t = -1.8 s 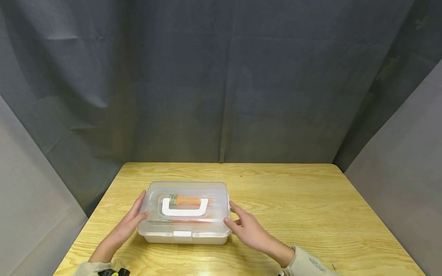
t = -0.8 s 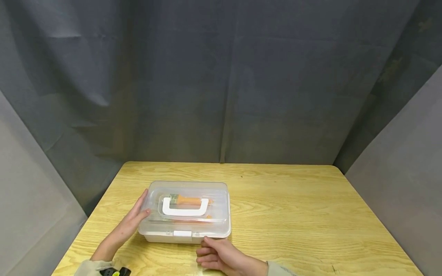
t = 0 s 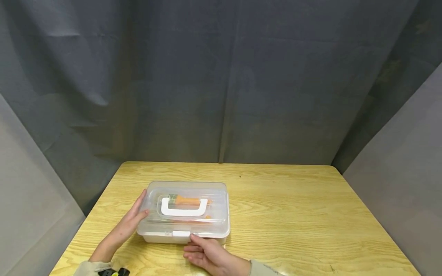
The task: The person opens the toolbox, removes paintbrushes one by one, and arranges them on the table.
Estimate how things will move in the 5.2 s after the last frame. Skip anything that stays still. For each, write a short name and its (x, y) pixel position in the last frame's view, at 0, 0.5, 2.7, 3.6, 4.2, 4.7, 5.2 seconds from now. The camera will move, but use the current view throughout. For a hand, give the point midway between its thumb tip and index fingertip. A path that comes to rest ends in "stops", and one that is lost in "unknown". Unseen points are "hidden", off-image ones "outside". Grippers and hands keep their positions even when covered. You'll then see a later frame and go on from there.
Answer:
right hand: (196, 236) (192, 235) (192, 248) (234, 214) (231, 216) (230, 216) unknown

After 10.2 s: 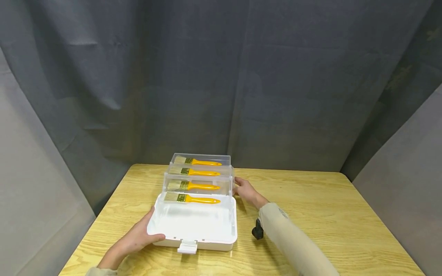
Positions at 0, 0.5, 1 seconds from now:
right hand: (238, 182) (238, 168) unknown

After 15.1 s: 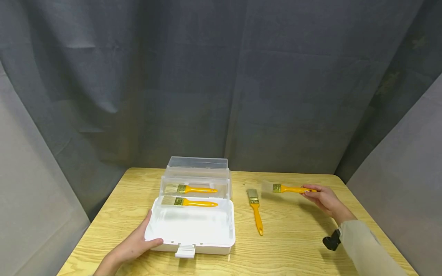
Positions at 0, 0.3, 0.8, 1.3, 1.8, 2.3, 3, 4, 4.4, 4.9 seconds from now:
yellow-handled paintbrush: (289, 189) (292, 193) (290, 201) (284, 208) (277, 210) stops
right hand: (308, 188) (309, 191) (307, 201) (297, 213) (287, 218) (283, 219) (285, 220) (265, 199) (251, 196) (227, 191)

